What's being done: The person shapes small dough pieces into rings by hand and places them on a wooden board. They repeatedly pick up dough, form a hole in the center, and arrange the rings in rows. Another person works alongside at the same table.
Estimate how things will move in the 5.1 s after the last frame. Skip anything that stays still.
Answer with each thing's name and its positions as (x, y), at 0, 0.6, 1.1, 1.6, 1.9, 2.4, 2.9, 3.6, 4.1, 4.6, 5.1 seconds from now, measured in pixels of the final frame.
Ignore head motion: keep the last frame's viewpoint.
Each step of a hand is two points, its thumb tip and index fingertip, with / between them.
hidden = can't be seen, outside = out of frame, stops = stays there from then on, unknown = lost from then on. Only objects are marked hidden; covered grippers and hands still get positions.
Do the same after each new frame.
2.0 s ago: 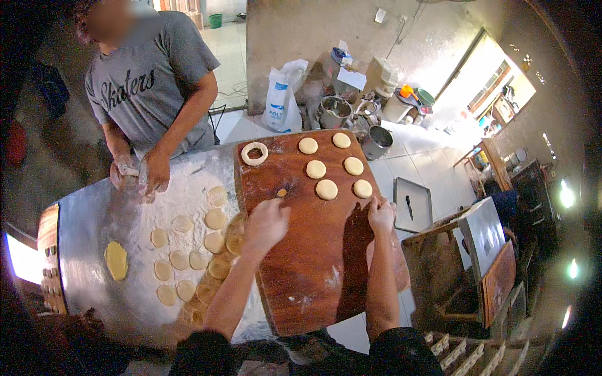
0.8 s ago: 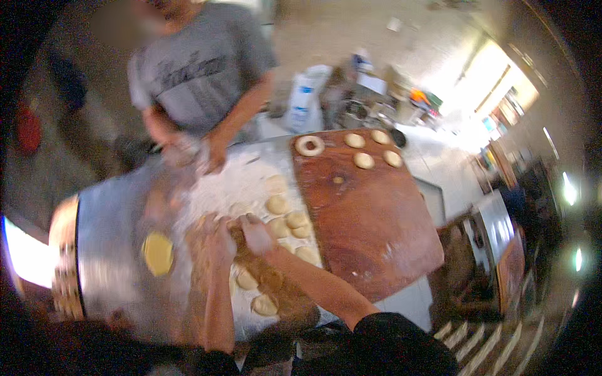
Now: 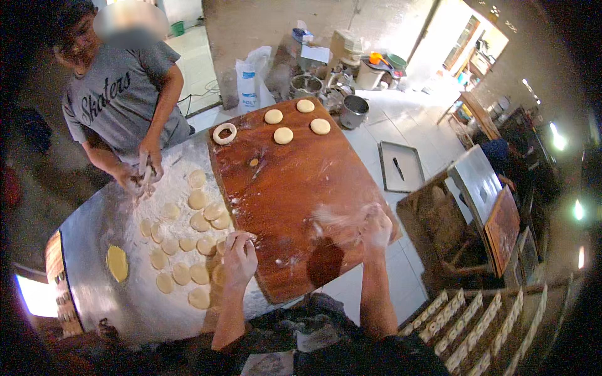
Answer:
left hand: (247, 244)/(250, 239) (324, 235)/(322, 215) (371, 241)/(377, 224) (270, 265)/(255, 249) (248, 269)/(235, 258) (316, 236)/(305, 216) (313, 196)/(303, 179) (251, 191)/(242, 181) (274, 188)/(262, 172) (267, 292)/(268, 283) (220, 268)/(219, 263)
right hand: (394, 201)/(389, 204) (468, 189)/(462, 181) (462, 209)/(454, 202) (373, 179)/(365, 182) (305, 235)/(297, 228) (381, 140)/(377, 131) (308, 107)/(302, 110) (342, 115)/(336, 110) (310, 175)/(306, 159) (262, 233)/(253, 223) (220, 260)/(218, 246)

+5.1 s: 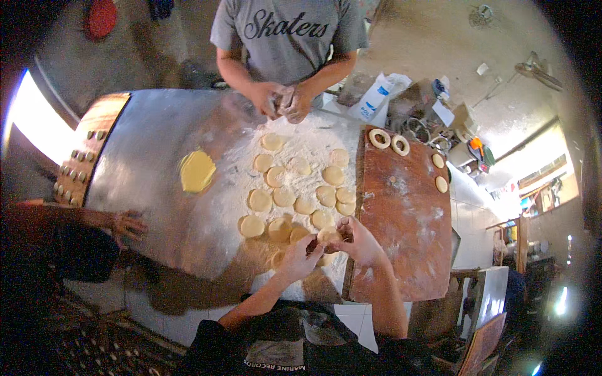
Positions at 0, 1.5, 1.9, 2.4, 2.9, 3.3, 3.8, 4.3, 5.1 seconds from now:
pale dough piece: (327, 237) (343, 265) (375, 280) (392, 289) (371, 286) (370, 284) (374, 286) stops
pale dough piece: (321, 254) (321, 254) (321, 254) (321, 254) (321, 254) (321, 254) (314, 250) (292, 247) (357, 264)
left hand: (325, 246)/(319, 241) (343, 251)/(342, 251) (381, 273)/(377, 268) (388, 275)/(385, 266) (362, 277)/(354, 253) (355, 287)/(355, 260) (310, 260)/(303, 258) (286, 249)/(288, 233) (350, 251)/(353, 248)
right hand: (332, 240)/(335, 227) (351, 249)/(349, 237) (395, 269)/(381, 259) (407, 280)/(395, 264) (375, 275)/(388, 254) (369, 271)/(379, 253) (321, 260)/(324, 246) (307, 248)/(300, 235) (369, 256)/(360, 239)

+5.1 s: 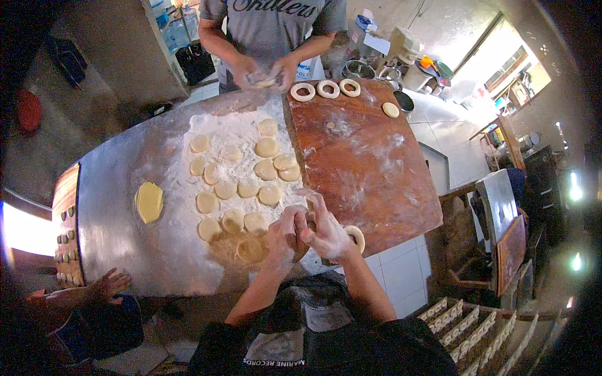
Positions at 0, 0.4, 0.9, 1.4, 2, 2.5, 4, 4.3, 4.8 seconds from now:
pale dough piece: (306, 228) (351, 216) (338, 209) (334, 204) stops
pale dough piece: (269, 196) (269, 196) (269, 196) (269, 196) (266, 207) (253, 215) (346, 172) (326, 172) (324, 170)
left hand: (302, 216)/(303, 212) (346, 208)/(342, 193) (329, 174)/(310, 166) (315, 209)/(295, 190) (269, 217)/(260, 210) (241, 216)/(237, 199) (339, 155)/(333, 144) (313, 161)/(293, 145) (285, 178)/(267, 163)
right hand: (314, 215)/(302, 200) (371, 201)/(357, 184) (343, 165)/(340, 157) (319, 204)/(321, 180) (274, 207)/(269, 183) (268, 194)/(263, 182) (336, 157)/(325, 152) (316, 158)/(319, 134) (303, 161)/(308, 145)

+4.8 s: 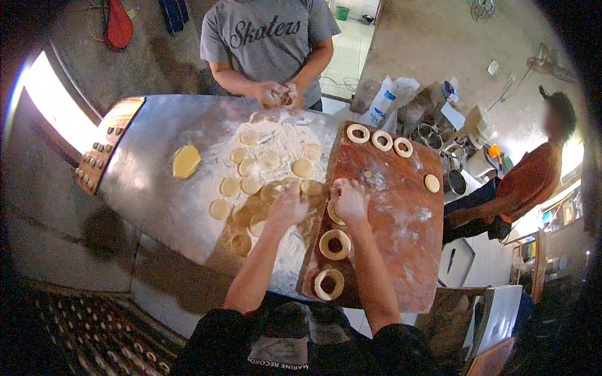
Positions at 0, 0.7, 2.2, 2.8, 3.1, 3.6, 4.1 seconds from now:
pale dough piece: (311, 199) (301, 196) (281, 228) (263, 237) (280, 252) (355, 284) (376, 290)
left hand: (306, 201)/(298, 181) (294, 202)/(294, 197) (280, 236)/(284, 226) (266, 238)/(268, 218) (276, 234)/(279, 226) (347, 267)/(345, 267) (382, 279)/(380, 275)
right hand: (330, 195)/(342, 184) (316, 203)/(314, 195) (288, 243)/(296, 219) (290, 237)/(290, 221) (307, 236)/(301, 221) (369, 275)/(363, 261) (388, 279)/(385, 266)

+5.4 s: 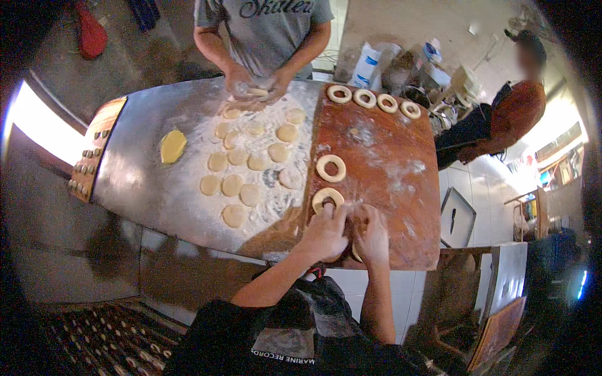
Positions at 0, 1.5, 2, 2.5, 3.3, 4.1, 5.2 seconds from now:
pale dough piece: (290, 177) (271, 187) (302, 210) (368, 230) (381, 213) (362, 207) (366, 209)
left hand: (341, 234)/(342, 205) (262, 190)/(261, 177) (292, 196)/(296, 193) (371, 218)/(371, 218) (383, 199)/(375, 190) (327, 207)/(321, 183) (249, 194)/(243, 173)
right hand: (347, 221)/(356, 207) (271, 196)/(281, 170) (302, 200)/(300, 188) (376, 224)/(380, 207) (391, 195)/(381, 182) (332, 196)/(339, 182) (261, 191)/(263, 171)

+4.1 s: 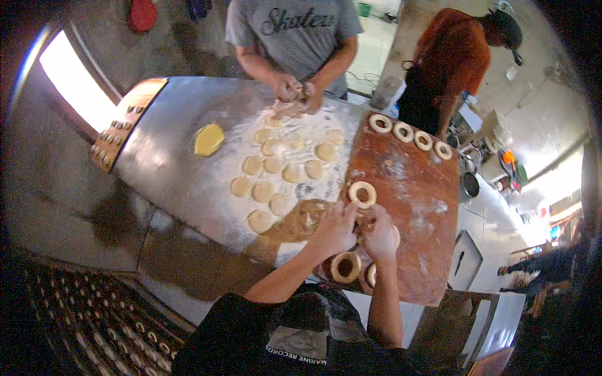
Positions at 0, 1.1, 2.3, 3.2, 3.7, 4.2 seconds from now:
pale dough piece: (279, 203) (281, 201) (409, 225) (389, 204) stops
left hand: (351, 231)/(350, 206) (280, 204)/(279, 182) (399, 209)/(399, 209) (381, 201)/(379, 176) (305, 191)/(298, 182) (295, 179)/(294, 176)
right hand: (357, 221)/(366, 209) (294, 204)/(298, 185) (417, 213)/(409, 204) (392, 194)/(402, 187) (299, 174)/(303, 167) (306, 172)/(307, 153)

